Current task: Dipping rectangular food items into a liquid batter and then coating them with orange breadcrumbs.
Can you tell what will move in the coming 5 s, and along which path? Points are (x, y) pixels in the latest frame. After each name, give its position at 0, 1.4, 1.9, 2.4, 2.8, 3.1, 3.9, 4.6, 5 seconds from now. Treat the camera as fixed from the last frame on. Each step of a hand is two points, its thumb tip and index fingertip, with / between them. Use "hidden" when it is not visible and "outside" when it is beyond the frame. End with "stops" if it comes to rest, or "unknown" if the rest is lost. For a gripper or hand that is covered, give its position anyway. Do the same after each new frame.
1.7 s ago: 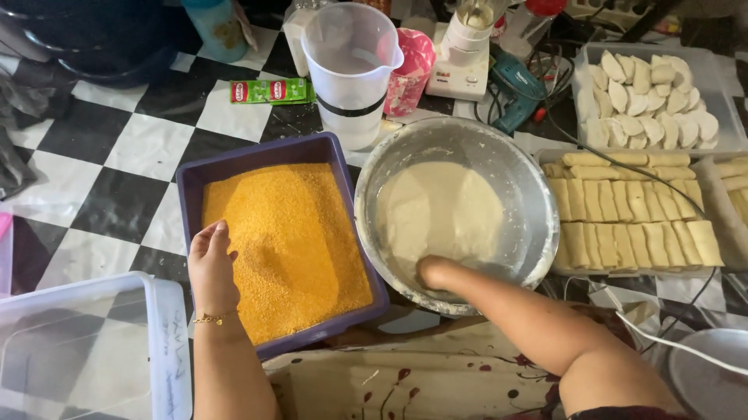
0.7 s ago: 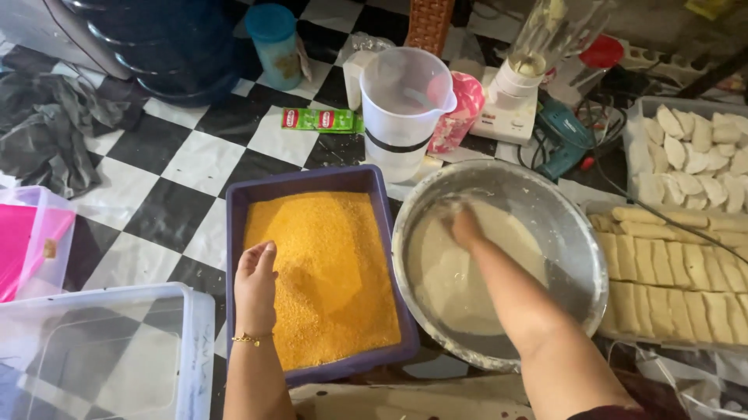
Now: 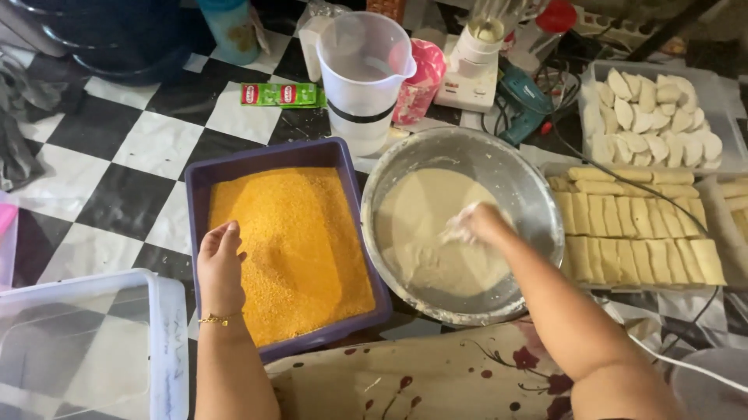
left hand: (236, 222)/(233, 225) (235, 224)/(234, 222) (245, 225)/(245, 225) (232, 229)/(233, 227) (234, 224)/(235, 222) (232, 222)/(227, 225) (328, 250)/(304, 221) (295, 250)/(277, 237) (267, 241)/(254, 236)
right hand: (462, 223)/(458, 225) (472, 188)/(472, 181) (392, 242)/(391, 235) (487, 214)/(492, 215) (382, 236)/(381, 241) (437, 295)/(431, 286) (461, 239)/(460, 220) (572, 255)/(573, 251) (543, 210)/(545, 212)

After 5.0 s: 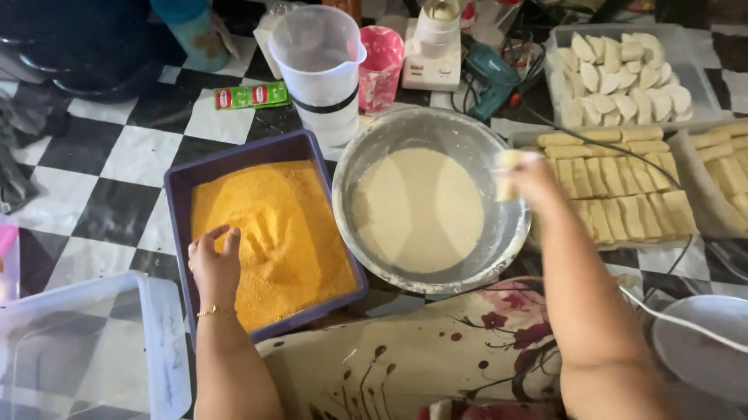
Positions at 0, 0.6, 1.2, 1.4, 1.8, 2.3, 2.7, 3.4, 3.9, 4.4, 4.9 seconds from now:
pale rolled pastry: (506, 175) (427, 208) (433, 202) (456, 198) (354, 215) (272, 243) (258, 250) (263, 242) (248, 250) (234, 217) (230, 199)
pale rolled pastry: hidden hidden hidden hidden hidden hidden hidden (521, 179) (423, 213) (410, 214) (335, 235)
left hand: (237, 233)/(226, 230) (240, 230)/(233, 230) (246, 235)/(238, 238) (242, 233)/(234, 234) (248, 238)/(234, 235) (265, 229)/(259, 241) (261, 239)/(245, 248) (272, 259)/(249, 243) (267, 260)/(249, 264) (253, 234)/(248, 231) (271, 238)/(267, 257)
right hand: (502, 172)/(505, 175) (426, 192)/(424, 193) (413, 198)/(413, 189) (434, 200)/(437, 181) (354, 238)/(331, 208) (261, 223)/(261, 216) (579, 203)/(591, 201) (522, 175)/(522, 169) (419, 226)/(429, 209) (402, 220)/(401, 200) (342, 238)/(326, 227)

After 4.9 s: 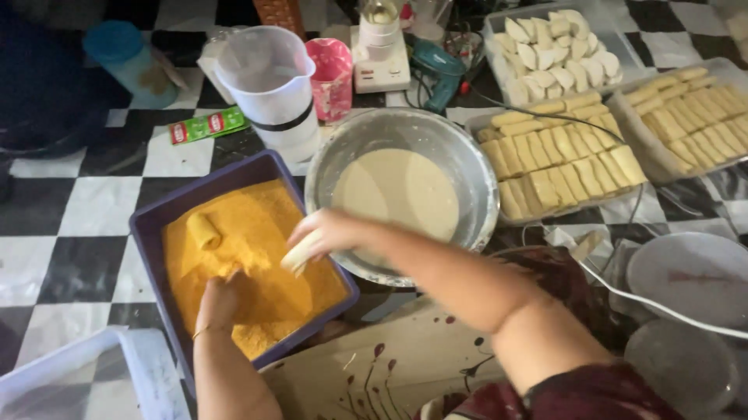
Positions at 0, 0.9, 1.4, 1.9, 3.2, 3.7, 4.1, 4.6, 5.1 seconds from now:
pale rolled pastry: (303, 251) (238, 290) (247, 283) (236, 286) (216, 224) stops
pale rolled pastry: hidden hidden (505, 155) (391, 202) (374, 183) (251, 268) (225, 288) (214, 280) (223, 281)
pale rolled pastry: hidden hidden hidden hidden hidden hidden hidden (537, 163) (385, 201)
left hand: (238, 269)/(238, 288) (208, 275)/(200, 282) (258, 299)/(237, 275) (235, 289)/(241, 283) (234, 282)/(208, 284) (251, 256)/(249, 274) (219, 274)/(192, 275) (213, 279)/(215, 283) (242, 289)/(233, 290)
right hand: (308, 252)/(290, 246) (528, 188)/(533, 190) (509, 146)/(512, 145) (396, 209)/(395, 200) (373, 205)/(361, 175) (248, 235)/(243, 229) (519, 163)/(535, 159) (536, 177)/(545, 176) (389, 211)/(389, 196)

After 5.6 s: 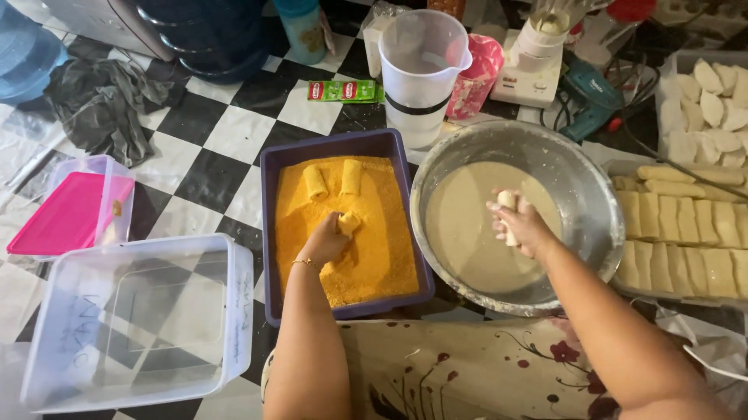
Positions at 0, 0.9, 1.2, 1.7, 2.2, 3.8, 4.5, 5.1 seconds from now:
pale rolled pastry: (348, 222) (339, 189) stops
pale rolled pastry: (508, 217) (362, 246) (337, 232) (333, 243) (347, 235) (308, 198) stops
pale rolled pastry: hidden hidden hidden hidden (583, 198) (362, 252) (324, 240) (343, 232)
pale rolled pastry: hidden hidden hidden hidden hidden hidden (716, 261) (543, 206)
left hand: (354, 240)/(350, 222) (335, 212)/(341, 233) (353, 253)/(336, 241) (312, 219)/(322, 231) (341, 256)/(343, 231) (343, 210)/(344, 230) (305, 225)/(315, 238) (353, 251)/(344, 237)
right hand: (489, 205)/(495, 192) (361, 231)/(360, 224) (484, 204)/(478, 192) (695, 272)/(710, 281) (590, 200)/(594, 190) (369, 232)/(367, 226) (702, 267)/(744, 274) (548, 203)/(553, 192)

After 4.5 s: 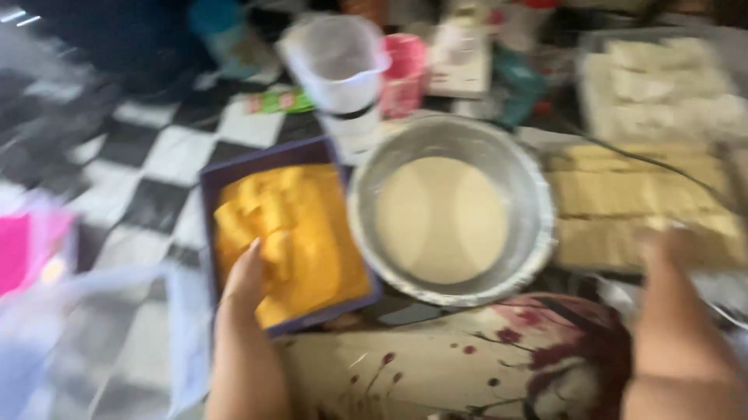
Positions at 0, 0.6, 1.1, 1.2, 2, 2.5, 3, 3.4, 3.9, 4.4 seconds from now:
pale rolled pastry: (277, 254) (294, 245) (237, 208) (241, 212) (242, 220) stops
pale rolled pastry: (662, 226) (495, 193) (459, 209) (460, 180) (305, 256) (293, 255) (286, 254) (303, 269) (296, 244) (279, 199)
pale rolled pastry: hidden hidden hidden hidden hidden hidden (691, 214) (477, 201) (437, 201) (440, 181)
left hand: (254, 242)/(268, 254) (304, 262)/(296, 249) (255, 219)/(242, 215) (259, 221)/(240, 220) (280, 229)/(289, 248) (284, 241)/(271, 251) (272, 269)/(277, 247) (321, 262)/(304, 252) (303, 242)/(298, 245) (286, 249)/(266, 258)
right hand: (646, 235)/(685, 236) (496, 190)/(501, 179) (451, 192)/(446, 189) (445, 191)/(443, 172) (311, 235)/(304, 231) (670, 208)/(681, 198) (686, 222)/(690, 229) (480, 200)/(488, 189) (432, 185)/(429, 185) (432, 205)/(437, 178)

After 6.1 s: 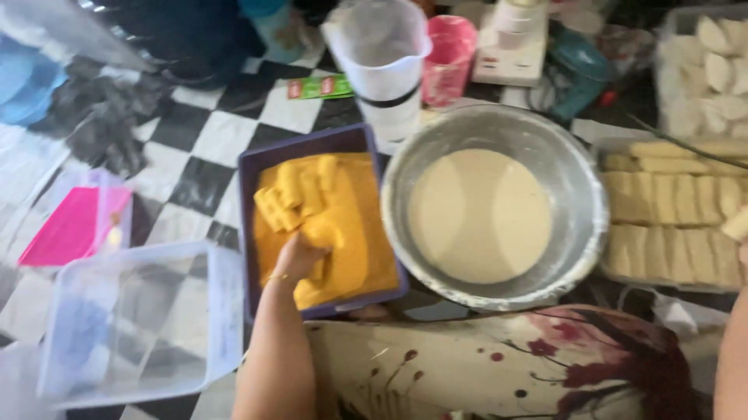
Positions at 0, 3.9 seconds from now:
pale rolled pastry: (318, 247) (358, 198)
left hand: (336, 252)/(316, 246) (319, 272)/(320, 266)

